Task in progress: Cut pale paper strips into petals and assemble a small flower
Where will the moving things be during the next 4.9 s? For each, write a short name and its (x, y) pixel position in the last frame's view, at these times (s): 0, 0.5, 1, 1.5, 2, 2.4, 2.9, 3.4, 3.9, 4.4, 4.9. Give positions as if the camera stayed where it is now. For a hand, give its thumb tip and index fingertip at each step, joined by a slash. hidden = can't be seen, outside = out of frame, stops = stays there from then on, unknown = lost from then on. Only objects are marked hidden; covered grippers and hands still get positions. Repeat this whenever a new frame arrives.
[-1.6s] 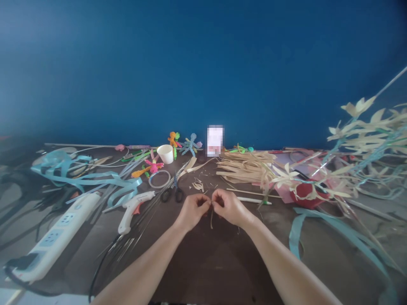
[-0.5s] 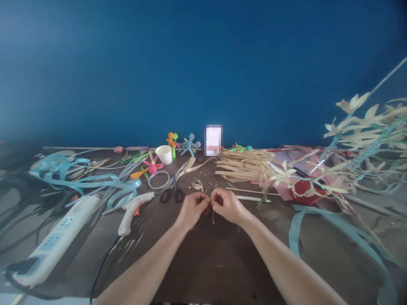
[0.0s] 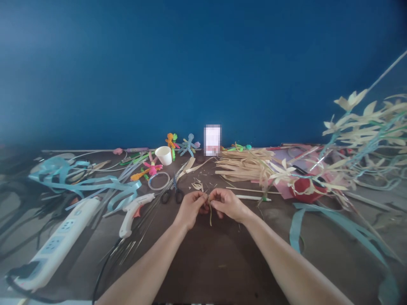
thin pale paper strip (flower centre): (209, 201) (210, 201) (206, 199) (204, 197) (205, 197) (205, 194) (206, 189) (211, 196) (210, 194) (211, 197) (209, 198)
torn sliver of pale paper: hidden hidden (214, 189) (212, 204) (231, 203) hidden hidden hidden hidden hidden hidden
left hand: (208, 196)/(208, 200) (209, 197)/(209, 202) (205, 194)/(205, 198) (203, 193)/(204, 197) (202, 190)/(202, 193) (201, 190)/(202, 192) (197, 190)/(198, 186) (210, 201)/(212, 201) (206, 193)/(207, 193) (211, 201)/(214, 198) (211, 201)/(210, 204)
right hand: (211, 202)/(211, 202) (214, 205)/(213, 205) (214, 206)/(215, 208) (214, 205)/(217, 205) (229, 192)/(231, 192) (219, 193)/(218, 195) (214, 198)/(215, 202) (218, 196)/(217, 198) (216, 197)/(215, 201) (216, 199)/(216, 203) (215, 198)/(211, 200)

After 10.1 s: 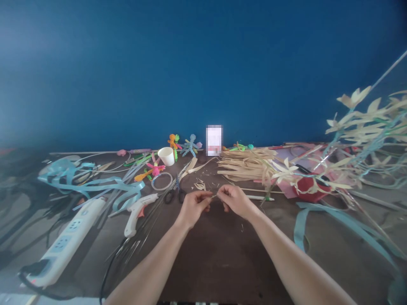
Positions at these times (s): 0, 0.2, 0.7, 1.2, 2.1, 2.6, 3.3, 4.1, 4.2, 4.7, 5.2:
left hand: (212, 199)/(213, 195) (211, 199)/(212, 194) (210, 200)/(212, 197) (211, 200)/(215, 199) (211, 198)/(214, 200) (207, 195)/(209, 195) (213, 199)/(215, 199) stops
right hand: (220, 193)/(221, 200) (219, 193)/(221, 199) (218, 197)/(216, 196) (219, 197)/(218, 199) (218, 196)/(214, 198) (215, 199)/(208, 195) (216, 197)/(212, 196) (216, 197)/(212, 196) (216, 196)/(213, 197) (216, 197)/(214, 198) (217, 196)/(216, 199)

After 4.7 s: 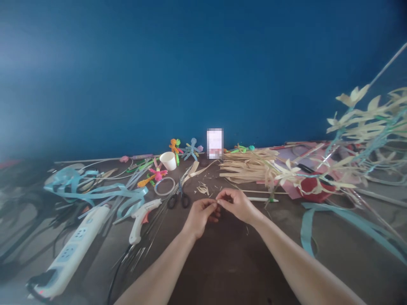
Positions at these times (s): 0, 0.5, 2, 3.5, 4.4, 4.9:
thin pale paper strip (flower centre): (216, 201) (217, 201) (215, 201) (194, 187) (211, 198) (210, 199)
small pale paper petal: hidden hidden hidden (204, 191) (213, 195) (212, 194)
left hand: (217, 204)/(221, 206) (219, 205)/(220, 205) (217, 203)/(218, 205) (194, 191)/(195, 188) (213, 200)/(213, 199) (211, 199)/(211, 200)
right hand: (220, 201)/(217, 201) (220, 199)/(220, 202) (218, 201)/(214, 199) (209, 196)/(208, 197) (215, 189)/(219, 196) (216, 188)/(214, 193)

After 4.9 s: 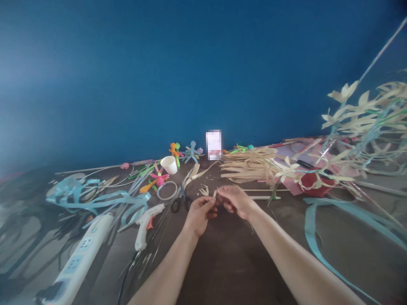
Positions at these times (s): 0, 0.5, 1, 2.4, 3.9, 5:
white hot glue gun: (146, 220) (146, 220) (146, 220) (146, 220) (151, 217) (255, 214)
thin pale paper strip (flower centre): (214, 200) (215, 200) (213, 200) (213, 200) (106, 248) (214, 201)
small pale paper petal: (215, 195) (215, 195) (214, 194) (214, 194) (101, 245) (214, 195)
left hand: (214, 201)/(215, 201) (216, 202)/(216, 201) (215, 201)/(215, 202) (216, 201)/(216, 202) (115, 255)/(112, 248) (216, 203)/(217, 204)
right hand: (219, 189)/(217, 194) (218, 195)/(219, 199) (217, 195)/(217, 198) (216, 197)/(215, 200) (139, 250)/(140, 216) (250, 219)/(247, 223)

